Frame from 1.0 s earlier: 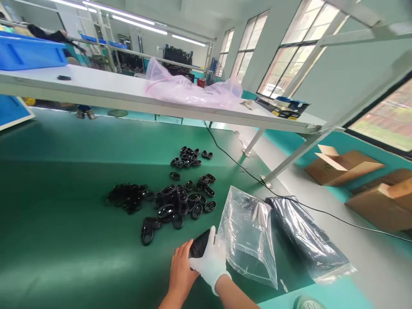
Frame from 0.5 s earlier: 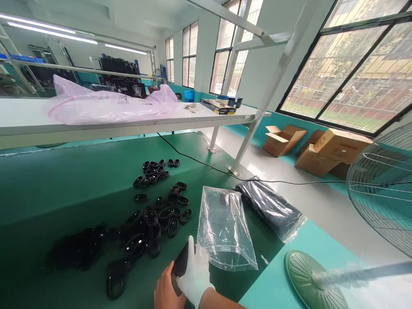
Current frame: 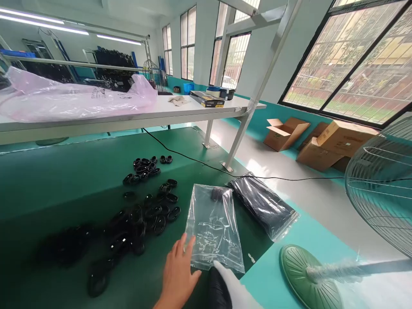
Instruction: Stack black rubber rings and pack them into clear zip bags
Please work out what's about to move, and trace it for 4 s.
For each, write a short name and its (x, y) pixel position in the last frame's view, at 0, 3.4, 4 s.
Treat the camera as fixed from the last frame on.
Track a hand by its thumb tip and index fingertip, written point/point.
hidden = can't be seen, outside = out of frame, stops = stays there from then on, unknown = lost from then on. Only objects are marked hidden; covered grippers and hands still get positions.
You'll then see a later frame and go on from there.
stack of black rubber rings: (219, 290) (208, 201) (215, 195)
clear zip bag: (214, 227) (223, 216) (221, 218)
left hand: (189, 264)/(191, 238) (206, 205)/(207, 207) (215, 194)/(213, 188)
right hand: outside/(217, 260) (211, 207)/(213, 196) (218, 204)/(216, 199)

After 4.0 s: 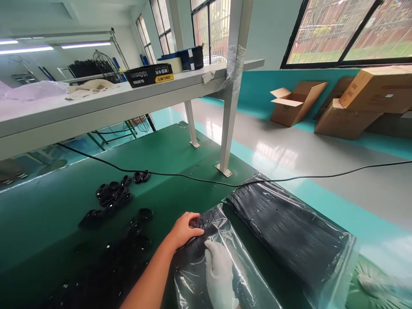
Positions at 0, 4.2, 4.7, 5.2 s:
stack of black rubber rings: (203, 233) (193, 245) (191, 248) (191, 253)
clear zip bag: (220, 264) (214, 285) (213, 290) (216, 289)
right hand: (209, 253)/(205, 243) (198, 274)/(189, 270) (195, 271)/(187, 267) (199, 283)/(191, 280)

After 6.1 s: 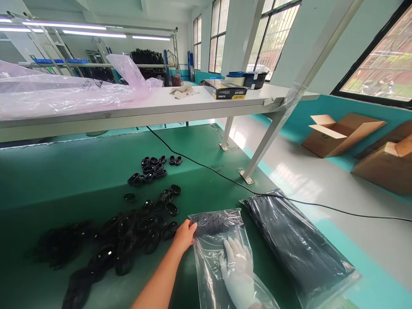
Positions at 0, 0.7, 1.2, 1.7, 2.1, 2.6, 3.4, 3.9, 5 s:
clear zip bag: (227, 260) (245, 281) stops
stack of black rubber rings: hidden (169, 233) (169, 233) (172, 259) (166, 259) outside outside (171, 290) (170, 288)
small bundle of black oval rings: hidden (149, 247) (141, 285) (141, 292) (141, 292) (141, 292) (141, 292) (147, 289) hidden
left hand: (195, 223)/(195, 227) (148, 268)/(149, 259) outside/(141, 303) outside outside outside/(134, 295) (123, 291)/(133, 276) outside/(152, 269) (119, 285)/(123, 277)

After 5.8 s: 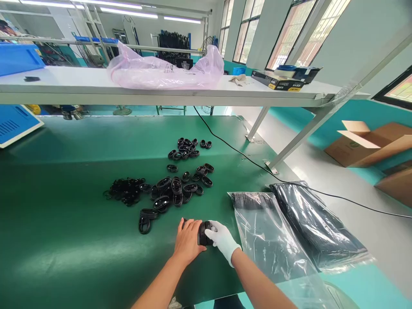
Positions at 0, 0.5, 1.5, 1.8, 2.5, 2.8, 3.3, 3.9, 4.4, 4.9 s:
stack of black rubber rings: (207, 233) (205, 232) (201, 232) (201, 232) (202, 234) (199, 236) (199, 234) (198, 234) (199, 235) (196, 237)
small bundle of black oval rings: (200, 233) (186, 227) hidden hidden hidden hidden hidden hidden hidden hidden
small bundle of black oval rings: (161, 203) (161, 203) (161, 203) (161, 201) (185, 238) (188, 238) hidden hidden hidden hidden
small bundle of black oval rings: (149, 214) (149, 214) (149, 214) (149, 214) (149, 214) (149, 214) (149, 214) (155, 220) (182, 242) (183, 242)
left hand: (205, 247)/(203, 222) (192, 235)/(189, 214) (197, 243)/(196, 219) (156, 203)/(158, 197) (184, 249)/(182, 226) (192, 252)/(192, 224) (195, 255)/(192, 224) (158, 228)/(157, 226) (171, 261)/(181, 230) (185, 258)/(185, 229)
right hand: (207, 230)/(207, 222) (202, 234)/(207, 221) (199, 236)/(206, 224) (199, 237)/(204, 225) (199, 237)/(208, 221) (200, 237)/(207, 222) (196, 237)/(206, 223) stops

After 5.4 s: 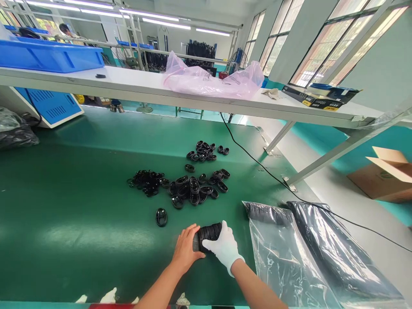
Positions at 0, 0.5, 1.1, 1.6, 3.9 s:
clear zip bag: (285, 255) (285, 255) (285, 255) (285, 255) (291, 243)
stack of black rubber rings: (210, 236) (210, 238) (208, 234) (240, 233) (287, 230)
left hand: (200, 255)/(200, 228) (203, 254)/(201, 231) (197, 249)/(200, 228) (223, 239)/(217, 221) (276, 232)/(266, 238)
right hand: (208, 239)/(225, 221) (207, 243)/(226, 222) (204, 241)/(224, 220) (239, 245)/(258, 225) (283, 229)/(292, 220)

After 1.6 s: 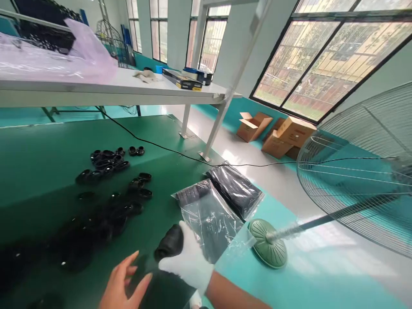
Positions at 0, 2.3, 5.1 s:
stack of black rubber rings: (170, 245) (211, 203) (204, 203)
left hand: (152, 270)/(144, 251) (202, 213)/(198, 223) (176, 263)/(175, 273)
right hand: (166, 265)/(185, 221) (207, 205)/(211, 193) unknown

